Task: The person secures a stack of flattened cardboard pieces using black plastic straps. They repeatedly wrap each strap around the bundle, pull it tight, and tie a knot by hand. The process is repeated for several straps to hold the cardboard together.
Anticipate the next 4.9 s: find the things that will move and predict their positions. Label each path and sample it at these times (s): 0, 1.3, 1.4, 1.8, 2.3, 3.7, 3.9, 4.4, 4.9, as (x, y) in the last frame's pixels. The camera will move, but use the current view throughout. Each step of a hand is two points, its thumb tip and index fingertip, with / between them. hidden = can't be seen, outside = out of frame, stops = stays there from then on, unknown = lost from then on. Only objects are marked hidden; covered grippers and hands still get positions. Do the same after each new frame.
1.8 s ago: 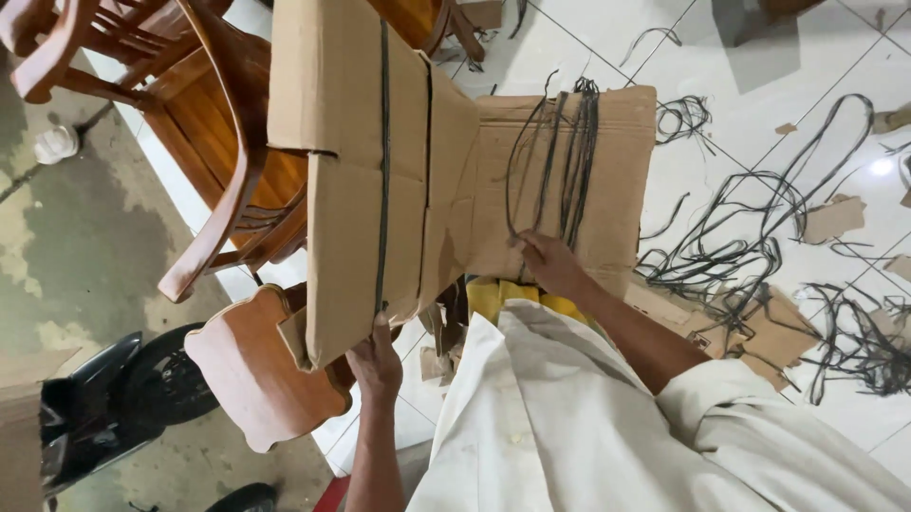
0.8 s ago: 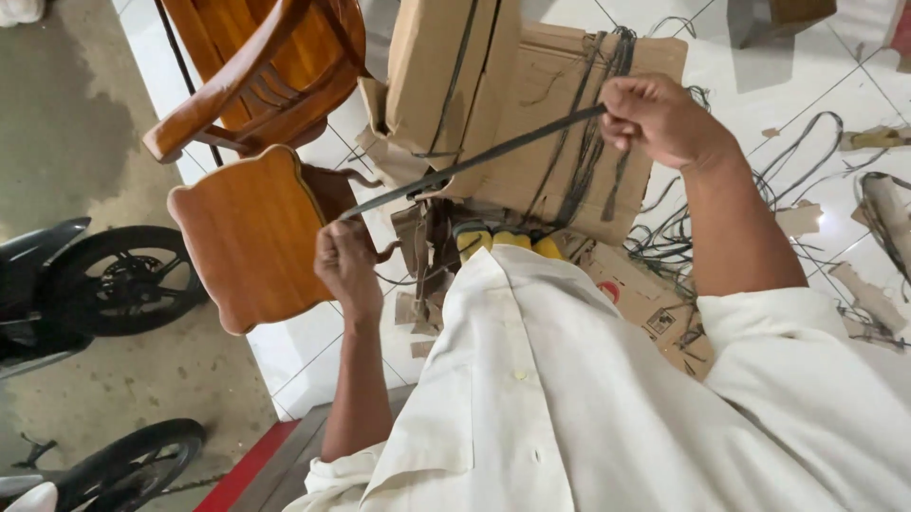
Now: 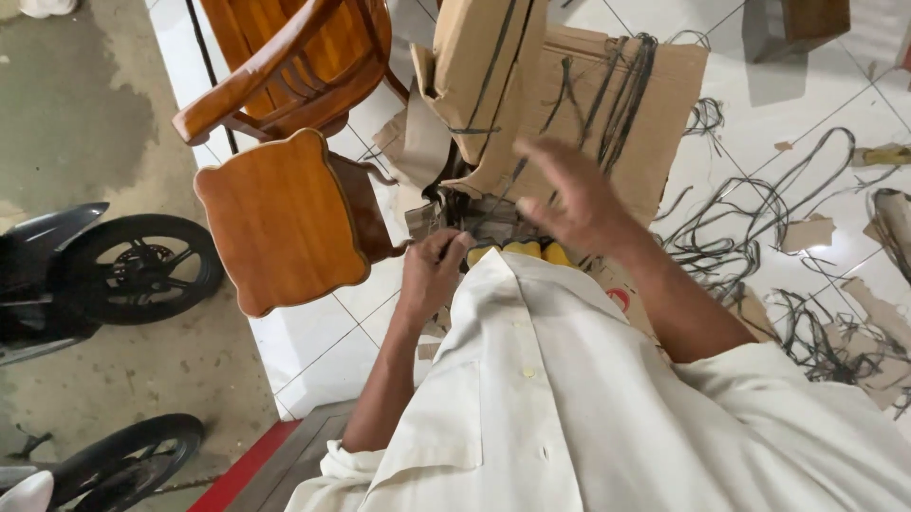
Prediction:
black plastic strap: (477, 239) (542, 135) (535, 84) outside outside outside (522, 36) (521, 63) (501, 95)
left hand: (466, 237)/(473, 242) (445, 222)/(464, 230) (424, 194)/(445, 201) outside outside (407, 88)/(415, 97) (401, 133)/(407, 138) (421, 201)/(421, 205) (462, 177)/(467, 198)
right hand: (520, 202)/(516, 145) (675, 75)/(652, 39) (674, 18)/outside outside outside outside (553, 31)/(548, 12) (517, 126)/(508, 118) (498, 176)/(490, 166)

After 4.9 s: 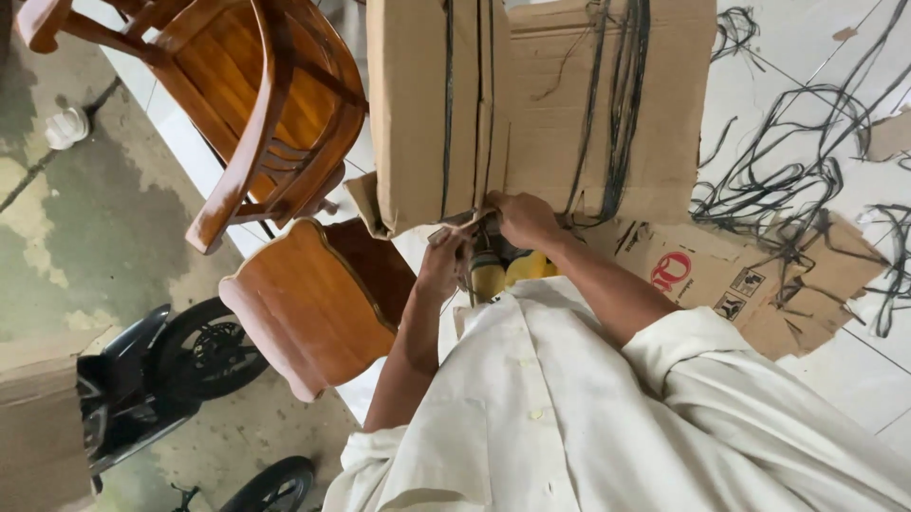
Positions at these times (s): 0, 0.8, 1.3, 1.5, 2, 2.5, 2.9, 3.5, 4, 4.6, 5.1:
black plastic strap: (478, 128) (477, 141) (482, 160) (481, 158) (485, 151) (485, 152) (484, 151) (485, 155) (483, 154) stops
left hand: (461, 227)/(471, 251) (468, 229)/(484, 235) (480, 225)/(492, 231) (479, 224)/(488, 227) (473, 222)/(478, 224) (472, 232)/(484, 238) (472, 232)/(477, 232) (479, 231)/(482, 227) (480, 234)/(479, 238) (470, 237)/(472, 230) (459, 233)/(463, 225)
right hand: (500, 211)/(489, 199) (480, 284)/(471, 277) (502, 234)/(509, 224) (493, 248)/(490, 241) (502, 257)/(493, 261) (488, 234)/(486, 240) (477, 221)/(481, 229) (477, 224)/(484, 227) (486, 219)/(492, 231) (485, 232)/(480, 237) (469, 244)/(488, 259)

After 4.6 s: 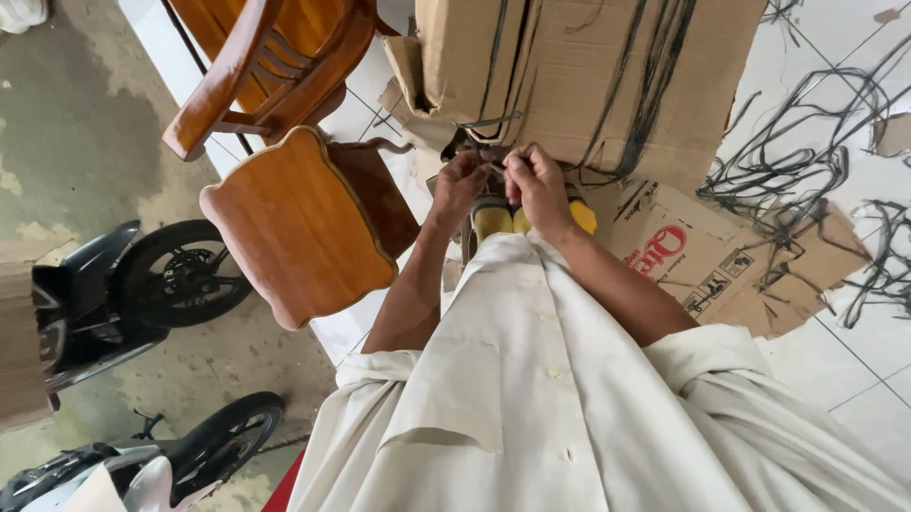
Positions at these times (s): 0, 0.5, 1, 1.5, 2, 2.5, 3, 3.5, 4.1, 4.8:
black plastic strap: (515, 65) (515, 64) (520, 61) (519, 57) (520, 57) (517, 54) (514, 40) (519, 30) (518, 59) (519, 61)
left hand: (490, 166)/(493, 158) (478, 161)/(483, 153) (453, 142)/(458, 148) (449, 107)/(449, 111) (478, 153)/(472, 151) (505, 142)/(489, 155) (494, 151)/(487, 165) (493, 158)/(489, 166) (497, 152)/(496, 164) (489, 144)/(484, 168)
right hand: (511, 158)/(504, 163) (488, 174)/(505, 193) (487, 161)/(516, 192) (528, 143)/(554, 158) (542, 167)/(561, 194) (508, 194)/(515, 219) (579, 68)/(573, 43) (548, 30)/(533, 3) (501, 179)/(491, 177) (547, 117)/(536, 136)

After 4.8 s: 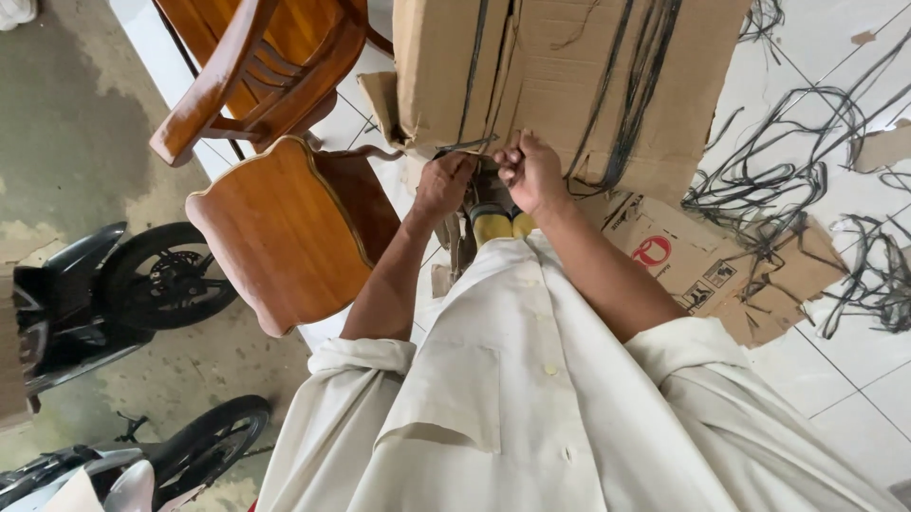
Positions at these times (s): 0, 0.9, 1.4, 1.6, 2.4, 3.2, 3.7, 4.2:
left hand: (471, 154)/(467, 177) (465, 169)/(465, 170) (483, 170)/(482, 173) stops
right hand: (529, 129)/(518, 147) (497, 184)/(485, 170) (491, 204)/(478, 182) (485, 201)/(477, 193) (489, 156)/(486, 157) (485, 162)/(478, 164) stops

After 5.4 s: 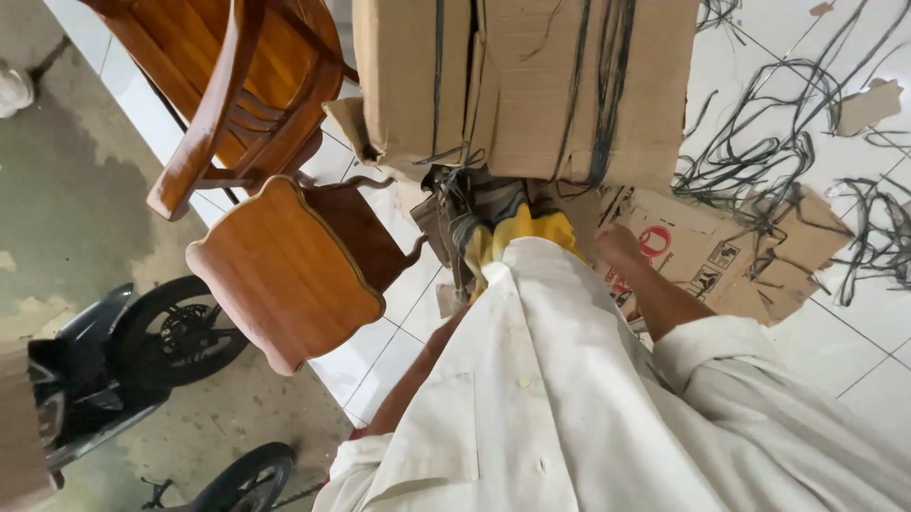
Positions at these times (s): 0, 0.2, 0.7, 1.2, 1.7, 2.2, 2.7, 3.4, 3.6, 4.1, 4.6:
black plastic strap: (575, 85) (575, 85) (575, 85) (593, 29) (605, 31) (661, 8) (542, 260) (554, 223) (561, 214) (463, 313) (374, 304)
left hand: (466, 291)/(481, 277) (461, 305)/(467, 284) (475, 295)/(465, 297) (436, 299)/(437, 319) (454, 287)/(449, 307) (485, 253)/(485, 248) (534, 252)/(531, 240) (435, 256)/(440, 268) (416, 257)/(423, 273) (459, 284)/(444, 231) (432, 264)/(450, 287)
right hand: (596, 239)/(593, 243) (610, 295)/(617, 294) (595, 236)/(589, 236) (566, 123)/(573, 127) (572, 100)/(570, 103) (643, 74)/(631, 68) (539, 246)/(537, 262) (706, 160)/(686, 180) (754, 133)/(733, 151) (505, 264)/(492, 289) (476, 231)/(443, 218)

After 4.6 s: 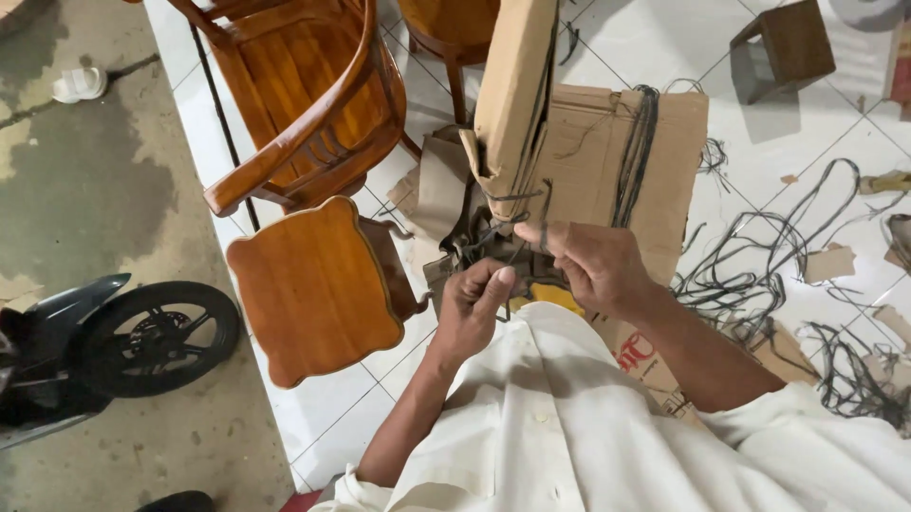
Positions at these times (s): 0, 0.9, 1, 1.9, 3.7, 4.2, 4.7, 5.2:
black plastic strap: (510, 256) (539, 89) (542, 76) (536, 87) outside outside outside outside
left hand: (511, 269)/(517, 294) (516, 192)/(464, 183) (521, 184)/(464, 171) (488, 147)/(494, 134) (471, 160)/(478, 172) (480, 169)/(486, 181) (533, 215)/(495, 197) (535, 212)/(494, 212)
right hand: (556, 246)/(530, 231) (567, 25)/outside outside outside outside outside outside outside

